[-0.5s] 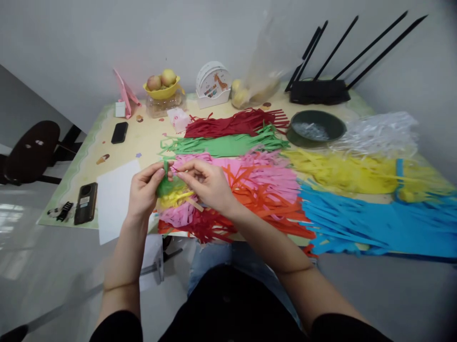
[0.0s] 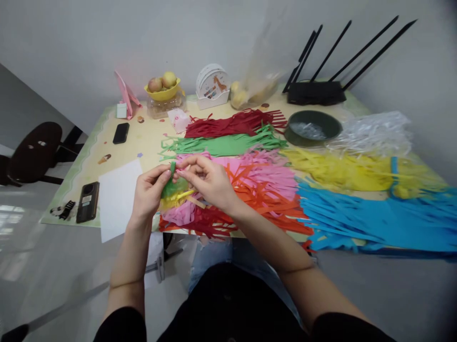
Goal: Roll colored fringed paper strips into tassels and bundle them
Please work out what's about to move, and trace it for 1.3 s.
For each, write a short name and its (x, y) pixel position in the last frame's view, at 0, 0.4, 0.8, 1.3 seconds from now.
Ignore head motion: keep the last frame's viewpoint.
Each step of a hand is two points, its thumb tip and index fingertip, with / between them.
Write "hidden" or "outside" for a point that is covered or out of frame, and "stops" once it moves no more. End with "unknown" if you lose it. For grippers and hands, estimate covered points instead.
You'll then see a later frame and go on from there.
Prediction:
green paper tassel: (171, 182) (171, 184) (175, 185) (179, 188)
left hand: (172, 171)/(175, 170) (175, 168)/(174, 178) (177, 168)/(175, 179) (182, 171)/(177, 172)

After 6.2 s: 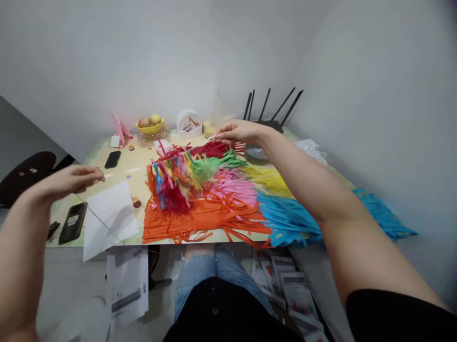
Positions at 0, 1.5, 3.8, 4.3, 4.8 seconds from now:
multicolored tassel garland on white ribbon: (179, 179) (132, 320) hidden (172, 190) (171, 192)
left hand: (104, 171)/(99, 171) (146, 279)/(143, 278) unknown

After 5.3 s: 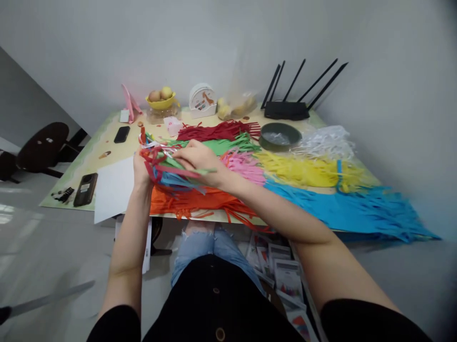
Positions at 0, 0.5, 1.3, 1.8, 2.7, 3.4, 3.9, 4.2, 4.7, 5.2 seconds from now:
multicolored tassel garland on white ribbon: (166, 166) (154, 174) (157, 161) (153, 168) (154, 163) stops
white packaging envelope with hang slot: (146, 247) (146, 247) (146, 247) (146, 247) (130, 248) (177, 221) (203, 218) (202, 216) (200, 216) (205, 219)
left hand: (163, 145)/(160, 145) (147, 160)/(152, 159) unknown
right hand: (176, 158)/(172, 162) (160, 184)/(149, 179) (170, 146)/(165, 138) (151, 167)/(151, 159) (161, 211)/(157, 196) (188, 226)/(185, 222) (219, 229)/(214, 231) (220, 230)/(214, 232) (210, 217)/(211, 214) (232, 199)/(217, 204)

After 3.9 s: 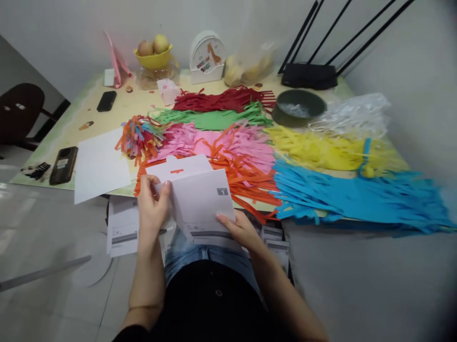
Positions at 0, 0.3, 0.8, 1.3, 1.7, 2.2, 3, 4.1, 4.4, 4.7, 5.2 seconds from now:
white packaging envelope with hang slot: (196, 201) (196, 199) (194, 199) (199, 202) (202, 208) (194, 194) (189, 176) (198, 194) (198, 195) (199, 195) (201, 204)
left hand: (167, 183)/(160, 185) (177, 193)/(162, 203) (172, 185)/(159, 179) (172, 187)/(173, 187) (172, 183)/(168, 203) (161, 169)/(160, 188) (165, 175)/(169, 182) (169, 178)/(159, 179) (167, 178)/(159, 184) (169, 178)/(162, 184) (172, 183)/(163, 183)
right hand: (215, 215)/(209, 216) (216, 216)/(209, 217) (205, 201)/(207, 198) (235, 180)/(214, 185) (239, 172)/(227, 188) (220, 183)/(216, 194) (219, 189)/(222, 197) (230, 170)/(236, 170) (231, 169)/(235, 174) (232, 172)/(234, 174) (232, 177)/(233, 175)

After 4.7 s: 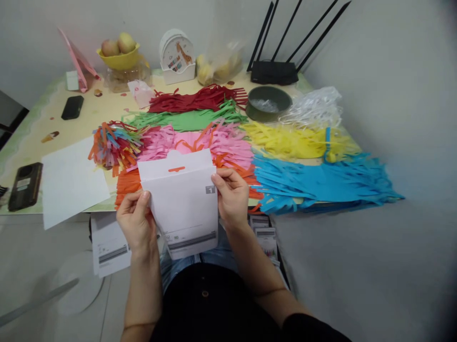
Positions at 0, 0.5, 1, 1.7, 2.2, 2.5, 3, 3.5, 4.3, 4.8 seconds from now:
white packaging envelope with hang slot: (182, 204) (185, 213) (181, 211) (183, 233) (185, 236) (188, 236) (189, 233) (193, 230) (201, 204) (193, 226)
left hand: (147, 191)/(141, 198) (151, 196)/(142, 197) (147, 201)/(142, 203) (143, 206)/(146, 202) (158, 209)/(162, 206) (171, 207)/(171, 205) (181, 203)/(173, 199) (178, 196)/(181, 197) (208, 247)/(223, 244) (166, 184)/(156, 203)
right hand: (211, 176)/(215, 178) (212, 182)/(214, 179) (209, 186)/(207, 184) (209, 190)/(200, 193) (194, 202)/(182, 206) (193, 205)/(181, 207) (194, 199)/(185, 197) (196, 191)/(188, 189) (216, 173)/(211, 167) (209, 198)/(211, 196)

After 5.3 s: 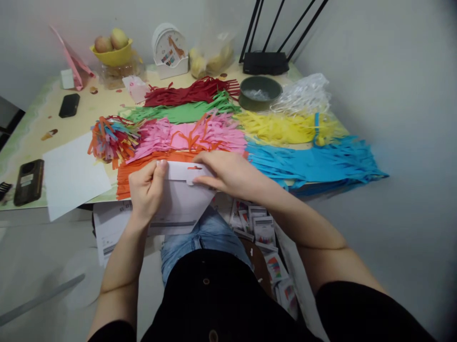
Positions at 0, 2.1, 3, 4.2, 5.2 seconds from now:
white packaging envelope with hang slot: (179, 198) (169, 199) (186, 186) (92, 253) (94, 227)
white sheet of paper: (75, 175) (75, 175) (75, 175) (52, 181) (89, 179)
right hand: (192, 178)/(194, 170) (190, 171)/(188, 160) (187, 161)/(191, 157) (86, 195)/(97, 195) (82, 178)/(75, 181)

